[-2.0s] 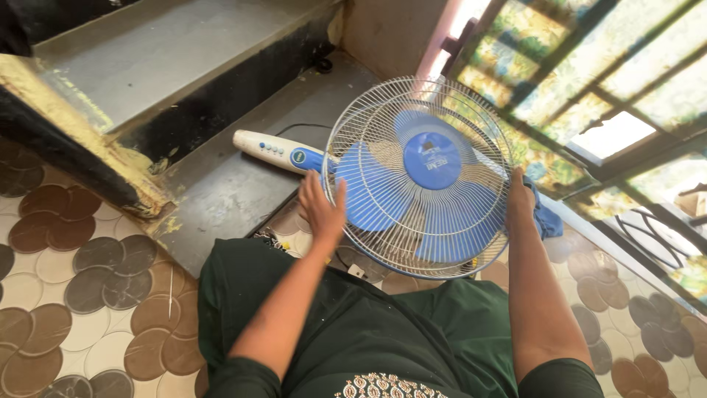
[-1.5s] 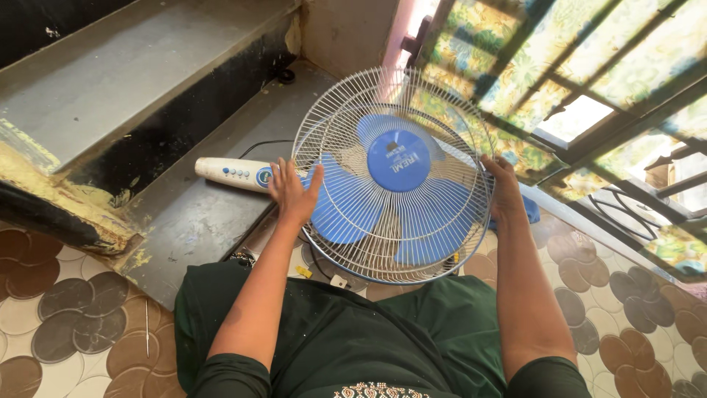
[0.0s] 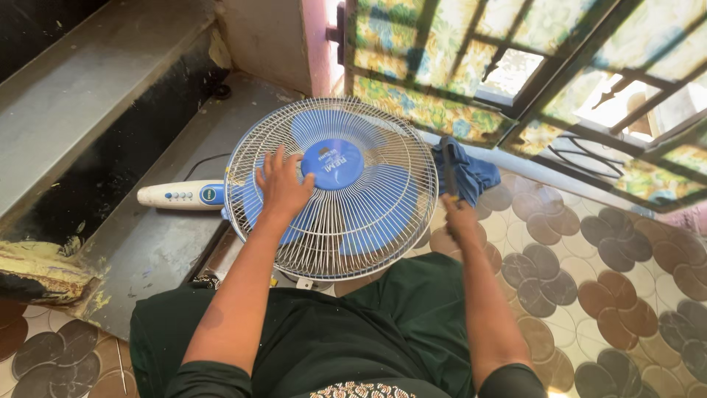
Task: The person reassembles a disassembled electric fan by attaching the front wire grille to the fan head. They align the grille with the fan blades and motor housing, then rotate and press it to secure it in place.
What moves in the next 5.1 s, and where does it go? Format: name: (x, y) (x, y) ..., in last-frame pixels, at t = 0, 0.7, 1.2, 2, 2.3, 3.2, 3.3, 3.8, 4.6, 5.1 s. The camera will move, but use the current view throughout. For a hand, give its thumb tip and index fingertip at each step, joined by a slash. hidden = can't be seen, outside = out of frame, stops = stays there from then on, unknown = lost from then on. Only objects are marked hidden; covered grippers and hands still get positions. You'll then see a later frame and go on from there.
round wire fan grille with blue hub: (333, 172) (325, 172) (319, 172) (316, 174) (318, 170) (326, 168) (325, 168) (323, 171) stops
long black tool with yellow collar: (450, 180) (435, 194) (439, 179) (430, 174) (451, 166) (440, 169) (438, 166) (424, 172) (442, 163) (441, 170)
left hand: (313, 178)/(301, 157) (345, 175)/(322, 150) (269, 168)/(226, 154) (246, 171)/(213, 172) (253, 172)/(217, 170) (255, 168)/(225, 171) (256, 167)/(224, 172) (256, 173)/(217, 167) (253, 178)/(212, 168) (248, 173)/(216, 176)
right hand: (444, 197)/(446, 208) (439, 213)/(440, 221) (430, 203)/(432, 213) (423, 201)/(425, 199) (440, 189)/(443, 189) (414, 197)/(429, 201) (408, 193)/(426, 198) (405, 201)/(425, 202) (429, 190)/(435, 191) (432, 195)/(430, 194)

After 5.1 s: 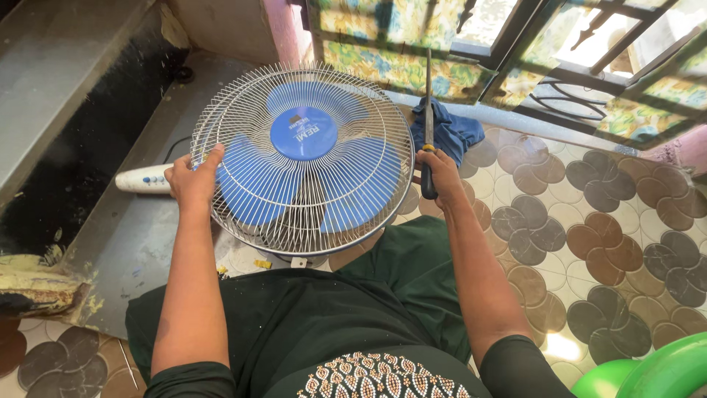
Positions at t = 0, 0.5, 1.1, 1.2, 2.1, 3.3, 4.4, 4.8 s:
long black tool with yellow collar: (429, 125) (417, 113) (340, 95) (322, 85) (267, 138) (429, 93) (425, 106) (409, 112)
left hand: (224, 149)/(191, 156) (226, 155)/(192, 164) (240, 156)/(198, 165) (241, 157)/(198, 165) (244, 156)/(207, 175) (246, 149)/(225, 145) (220, 145)/(202, 148) (223, 141)/(196, 146)
right hand: (421, 153)/(418, 153) (415, 145)/(422, 143) (330, 100)/(323, 83) (330, 102)/(326, 85) (286, 141)/(277, 124) (402, 138)/(413, 132) (399, 144)/(407, 144) (385, 149)/(390, 146)

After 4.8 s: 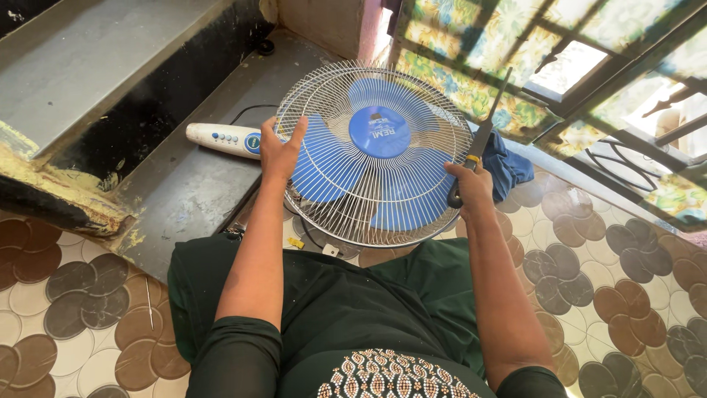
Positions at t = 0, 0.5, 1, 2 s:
long black tool with yellow collar: (482, 137) (508, 138) (501, 199) hidden
left hand: (306, 119)/(275, 118) (314, 140)/(275, 127) (310, 141)/(276, 131) (295, 153)/(278, 143)
right hand: (448, 166)/(453, 165) (471, 157)/(474, 153) (483, 216)/(487, 226) (322, 166)/(327, 130)

